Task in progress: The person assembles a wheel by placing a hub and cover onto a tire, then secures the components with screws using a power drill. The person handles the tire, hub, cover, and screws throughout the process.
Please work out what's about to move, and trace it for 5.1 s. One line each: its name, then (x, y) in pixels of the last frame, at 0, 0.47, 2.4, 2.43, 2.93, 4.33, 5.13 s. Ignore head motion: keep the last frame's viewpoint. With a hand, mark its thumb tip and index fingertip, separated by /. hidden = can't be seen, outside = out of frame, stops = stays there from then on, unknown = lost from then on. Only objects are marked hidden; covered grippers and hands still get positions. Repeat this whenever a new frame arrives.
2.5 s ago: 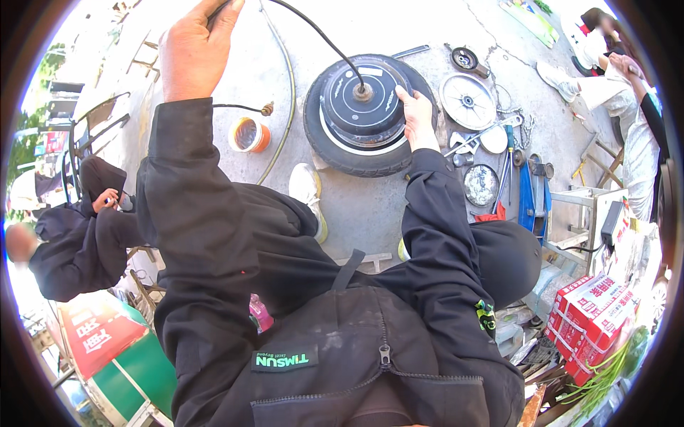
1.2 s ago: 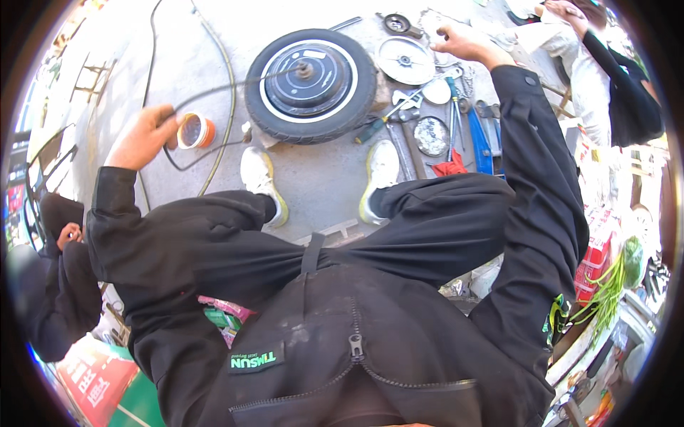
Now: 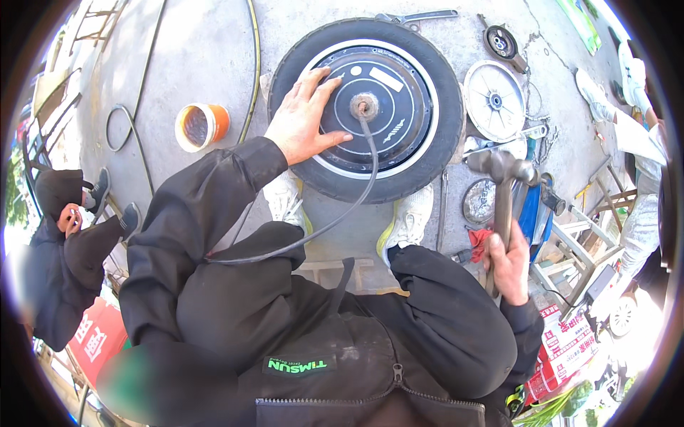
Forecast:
ball-peen hammer with wooden handle: (502, 203) (410, 106) (444, 231) (444, 231) (465, 241) hidden (458, 211)
left hand: (343, 132)/(337, 78) (354, 149)/(336, 81) (298, 118)/(297, 114) (297, 117)/(295, 113) (286, 129)/(280, 113) (356, 130)/(363, 101) (362, 131)/(366, 102)
right hand: (491, 232)/(489, 229) (413, 158)/(425, 146) (431, 248)/(446, 245) (430, 248)/(445, 245) (438, 109)/(439, 87) (421, 112)/(423, 101) (443, 214)/(456, 207)

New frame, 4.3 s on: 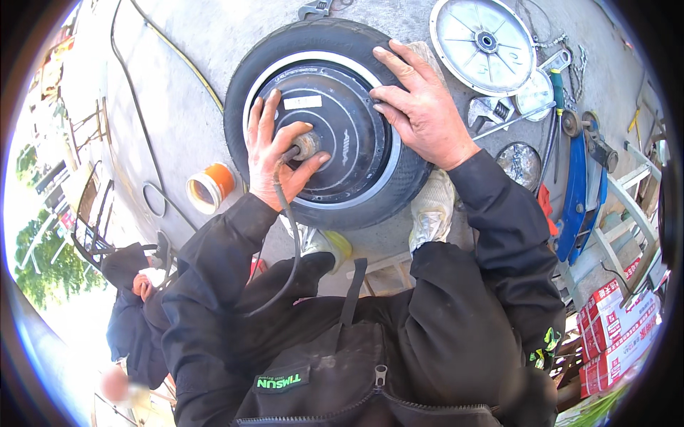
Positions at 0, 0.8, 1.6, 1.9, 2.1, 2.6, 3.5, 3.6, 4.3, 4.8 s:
ball-peen hammer with wooden handle: hidden (471, 211) (442, 178) (313, 166) (304, 163) (297, 169) (403, 227) (400, 227) (471, 195) (462, 176)
left hand: (322, 156)/(310, 127) (328, 155)/(314, 126) (333, 161)/(291, 100) (338, 162)/(294, 99) (339, 161)/(294, 98) (337, 161)/(294, 98) (328, 148)/(291, 96) (327, 145)/(290, 96) (328, 146)/(283, 98) (328, 147)/(299, 101)
right hand: (383, 107)/(378, 94) (468, 203)/(481, 190) (449, 209)/(459, 190) (349, 193)/(374, 178) (338, 190)/(368, 177) (325, 200)/(354, 181) (438, 237)/(430, 213) (436, 236)/(426, 212) (456, 205)/(474, 180) (358, 173)/(375, 123)

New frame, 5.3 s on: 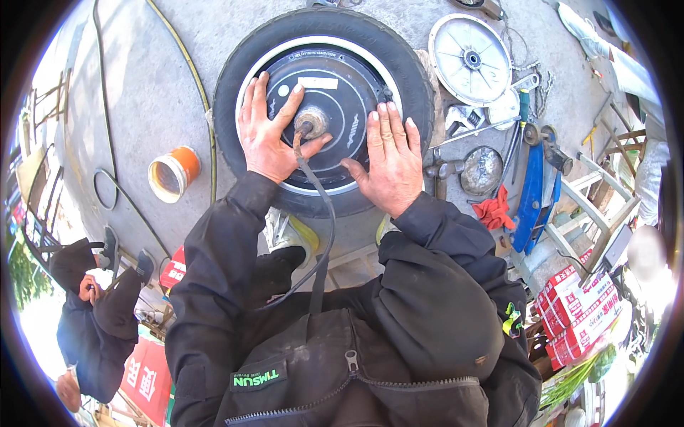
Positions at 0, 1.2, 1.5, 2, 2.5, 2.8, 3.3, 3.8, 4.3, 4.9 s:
left hand: (320, 135)/(304, 85) (331, 140)/(298, 88) (328, 142)/(299, 88) (327, 139)/(300, 85) (330, 143)/(304, 91) (329, 143)/(301, 91) (328, 138)/(303, 87) (328, 137)/(302, 88) (330, 139)/(298, 88) (333, 140)/(297, 84)
right hand: (348, 163)/(375, 115) (360, 164)/(387, 122) (359, 164)/(386, 126) (358, 164)/(385, 125) (360, 164)/(387, 120) (363, 163)/(386, 122) (364, 158)/(387, 120) (366, 158)/(386, 116) (365, 155)/(386, 119) (371, 152)/(389, 119)

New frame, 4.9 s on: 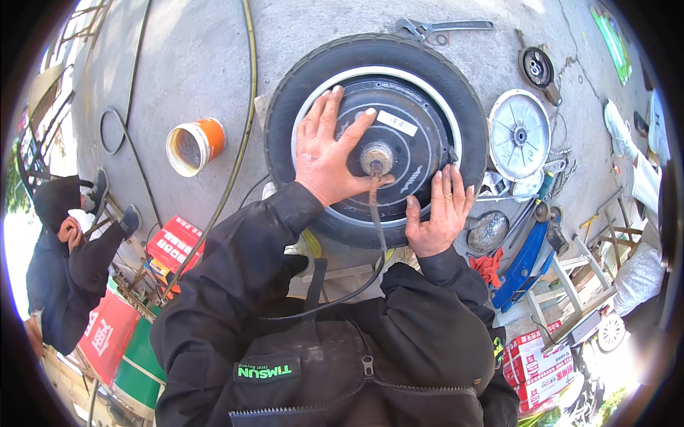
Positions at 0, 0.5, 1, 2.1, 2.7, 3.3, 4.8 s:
left hand: (383, 175)/(374, 111) (315, 210)/(324, 180) (321, 200)/(324, 162) (326, 171)/(319, 144) (324, 173)/(320, 148) (324, 174)/(320, 149) (316, 158)/(316, 141)
right hand: (412, 196)/(439, 172) (425, 191)/(449, 168) (431, 185)/(451, 165) (369, 165)/(397, 110) (373, 160)/(384, 113) (373, 159)/(385, 112) (367, 160)/(384, 115)

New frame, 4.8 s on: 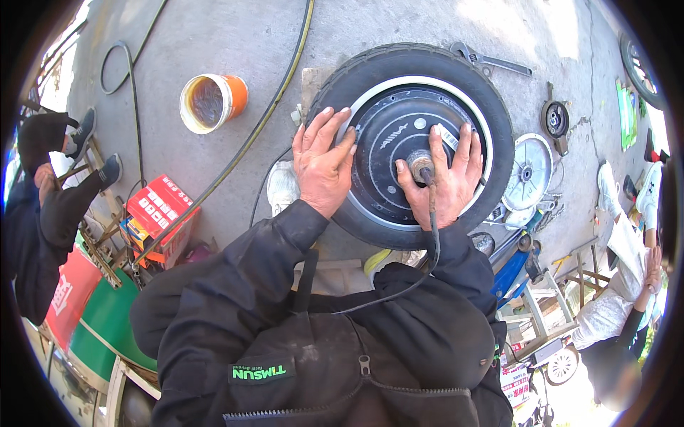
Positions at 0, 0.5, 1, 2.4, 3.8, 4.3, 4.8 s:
left hand: (350, 150)/(355, 133) (349, 149)/(356, 133) (349, 147)/(355, 129) (340, 129)/(344, 113) (226, 224)/(229, 203) (310, 295)/(326, 287) (339, 295)/(340, 283)
right hand: (401, 164)/(432, 128) (401, 164)/(435, 128) (402, 174)/(436, 124) (402, 179)/(437, 144) (400, 287)/(422, 286) (465, 235)/(480, 236) (470, 224)/(473, 223)

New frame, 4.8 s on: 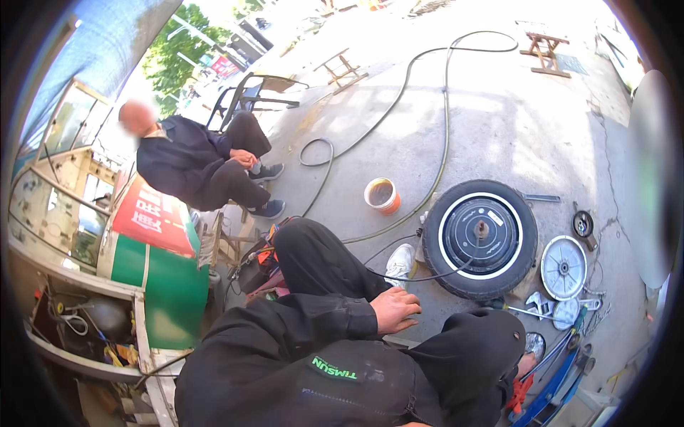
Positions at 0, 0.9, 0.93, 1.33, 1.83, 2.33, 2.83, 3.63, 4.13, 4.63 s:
small metal screws: hidden (517, 347) (518, 347) (508, 332) (487, 325) (485, 326) (484, 325) (491, 331) (451, 316) hidden
left hand: (412, 322)/(417, 310) (512, 295)/(515, 310) (517, 299)/(521, 318) (522, 311)/(531, 333) (501, 306)/(508, 327) (497, 308)/(503, 328) (498, 308)/(503, 328) (506, 320)/(510, 338) (460, 308)/(458, 317) (437, 315)/(420, 329)
right hand: (527, 351)/(530, 351) (523, 349)/(523, 348) (519, 347)/(521, 347) (515, 352)/(515, 350) (518, 358)/(529, 359) (519, 355)/(523, 356) (518, 359)/(523, 361) (508, 352)/(510, 351) (507, 308)/(515, 292) (471, 289)/(484, 271)

